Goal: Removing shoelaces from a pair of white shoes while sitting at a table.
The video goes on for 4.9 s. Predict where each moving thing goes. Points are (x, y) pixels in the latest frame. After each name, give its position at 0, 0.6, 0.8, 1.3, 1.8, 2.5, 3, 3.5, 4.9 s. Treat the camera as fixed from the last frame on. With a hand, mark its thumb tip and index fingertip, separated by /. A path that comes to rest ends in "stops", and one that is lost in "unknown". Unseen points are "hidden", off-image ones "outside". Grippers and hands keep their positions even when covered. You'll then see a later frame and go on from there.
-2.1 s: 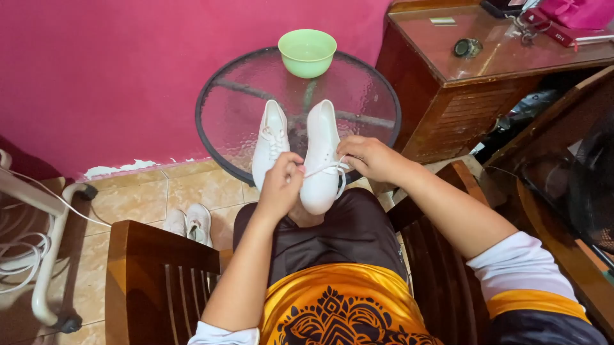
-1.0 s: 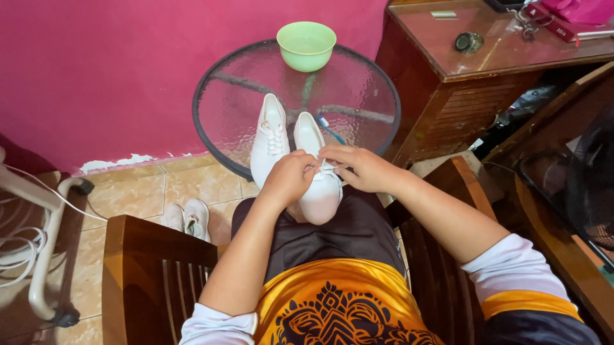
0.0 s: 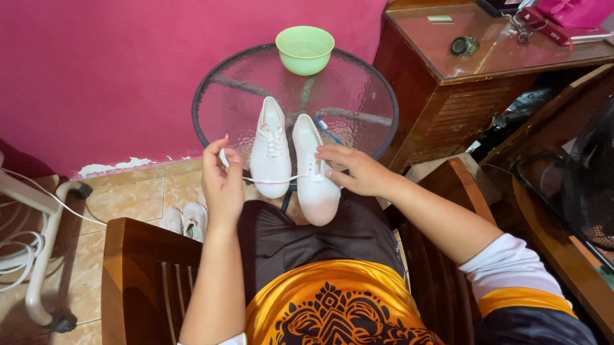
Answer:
white shoelace: (283, 179) (320, 172) (319, 172) (314, 172) (312, 170) (312, 171) (307, 171) (309, 165) (316, 158)
left hand: (236, 159)/(225, 140) (316, 201)/(321, 148) (312, 195)/(328, 146) (307, 190)/(306, 174) (306, 186)/(303, 169) (304, 190)/(304, 169) (300, 174)/(307, 163) (306, 166)/(308, 159) (303, 165)/(305, 158)
right hand: (327, 169)/(316, 156) (325, 173)/(320, 161) (325, 173)/(322, 161) (318, 176)/(321, 171) (316, 174)/(311, 175) (316, 174)/(311, 173) (316, 161)/(315, 161) (316, 163)/(311, 163) (331, 137)/(327, 137)

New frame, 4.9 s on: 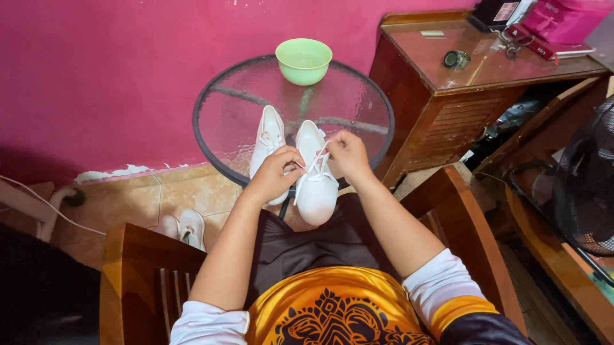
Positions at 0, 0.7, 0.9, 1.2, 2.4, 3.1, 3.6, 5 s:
white shoelace: (315, 165) (303, 173) (306, 173) (323, 157) (320, 167) (329, 174) stops
left hand: (302, 172)/(304, 165) (302, 173)/(303, 165) (302, 173)/(303, 165) (302, 173)/(303, 166) (310, 170)/(312, 170) (306, 166)/(305, 162) (315, 177)/(313, 179) (315, 176)/(319, 172)
right hand: (328, 145)/(325, 145) (312, 175)/(310, 176) (317, 162)/(312, 164) (337, 139)/(333, 139) (323, 167)/(317, 161) (327, 168)/(326, 164) stops

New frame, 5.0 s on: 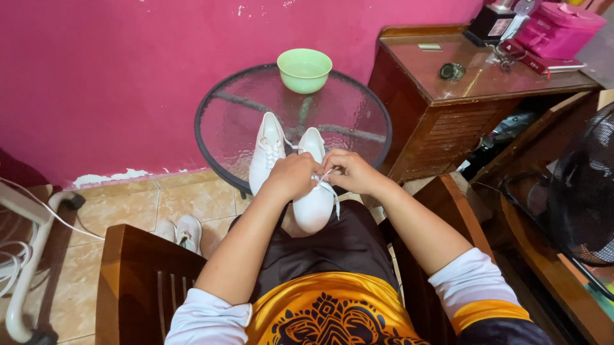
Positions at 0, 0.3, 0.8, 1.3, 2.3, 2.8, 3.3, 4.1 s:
white shoelace: (324, 181) (325, 181) (324, 180) (325, 179) (323, 181) (319, 174) (312, 144) (321, 161)
left hand: (314, 182)/(318, 178) (310, 174)/(308, 173) (315, 183)/(325, 162) (315, 175)/(315, 179) (317, 184)/(324, 183) (308, 160)/(308, 160) (304, 139)/(305, 137) (313, 245)/(317, 204)
right hand: (326, 178)/(324, 175) (327, 178)/(325, 174) (328, 177)/(326, 174) (328, 178)/(327, 174) (328, 180)/(322, 173) (326, 178)/(331, 177) (327, 178)/(320, 168) (324, 193)/(323, 191)

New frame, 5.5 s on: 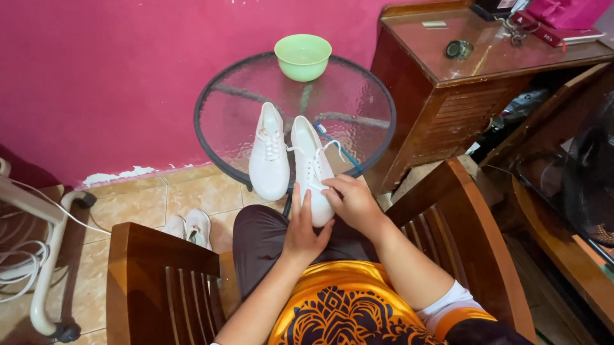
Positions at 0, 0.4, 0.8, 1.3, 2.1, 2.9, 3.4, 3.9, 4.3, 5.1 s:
white shoelace: (318, 156) (314, 161) (313, 176) (310, 202) (317, 243) (322, 214) (389, 218) (344, 228) (379, 197) (361, 77)
right hand: (326, 191)/(322, 184) (325, 206)/(326, 211) (325, 224)/(318, 229) (321, 264)/(308, 260) (329, 318)/(320, 334) (331, 188)/(322, 188) (440, 214)/(415, 237) (328, 189)/(325, 187) (385, 197)/(376, 198) (387, 6)/(387, 5)

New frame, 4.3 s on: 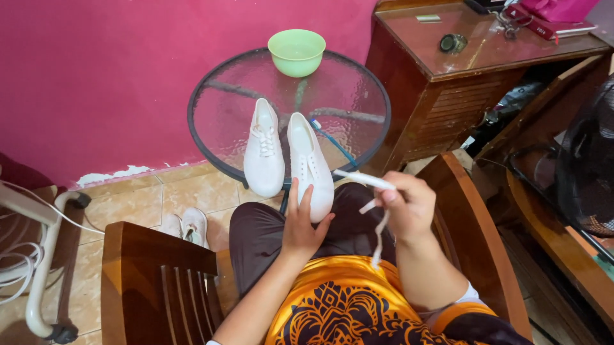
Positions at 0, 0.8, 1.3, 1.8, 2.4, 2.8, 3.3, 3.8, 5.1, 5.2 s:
white canvas shoe: (309, 167) (311, 161) (309, 162) (310, 162) (309, 162) (310, 163) (309, 162) (298, 132) (299, 123) (299, 123)
white canvas shoe: (264, 149) (264, 149) (264, 149) (264, 149) (264, 149) (264, 149) (265, 149) (259, 149) (280, 161) (279, 162)
white shoelace: (376, 190) (357, 69) (342, 115) (347, 121) stops
white shoelace: (265, 142) (265, 142) (265, 142) (265, 142) (265, 142) (265, 142) (265, 142) (265, 142) (289, 162) (289, 163)
left hand: (333, 214)/(311, 185) (332, 211)/(311, 177) (328, 212)/(311, 179) (327, 214)/(313, 181) (327, 213)/(313, 180) (294, 193)/(275, 171) (273, 183)/(248, 169) (272, 184)/(245, 179) (311, 200)/(277, 191) (313, 201)/(278, 191)
right hand: (382, 190)/(373, 191) outside (353, 87)/(345, 85) (336, 145)/(333, 144) (355, 125)/(365, 106) (349, 160)/(351, 157) (314, 220)/(325, 173) (307, 177)/(314, 152) (298, 181)/(294, 174) (298, 181)/(295, 176)

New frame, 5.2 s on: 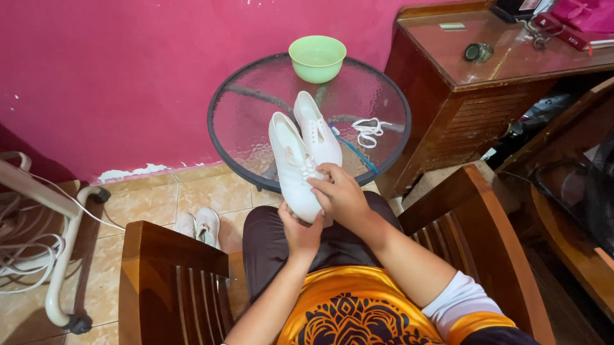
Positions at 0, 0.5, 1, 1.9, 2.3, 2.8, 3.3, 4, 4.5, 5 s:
white canvas shoe: (296, 168) (296, 167) (297, 167) (299, 169) (300, 168) (301, 168) (305, 168) (311, 168) stops
white shoelace: (306, 170) (305, 172) (302, 170) (303, 169) (306, 171) (307, 172) (318, 179) (324, 174) (317, 182) (325, 186)
left hand: (328, 209)/(293, 197) (319, 208)/(288, 194) (320, 206)/(290, 193) (319, 203)/(291, 192) (312, 205)/(289, 194) (312, 204)/(291, 194) (312, 204)/(294, 194) (315, 205)/(299, 195) (315, 207)/(305, 203) (317, 207)/(302, 198)
right hand: (314, 188)/(311, 183) (316, 192)/(316, 191) (309, 175)/(310, 173) (315, 179)/(311, 175) (315, 174)/(317, 174) (313, 179)/(323, 181) (321, 189)/(322, 179) (325, 184)/(326, 178) (331, 195)/(328, 194) (336, 195)/(334, 200)

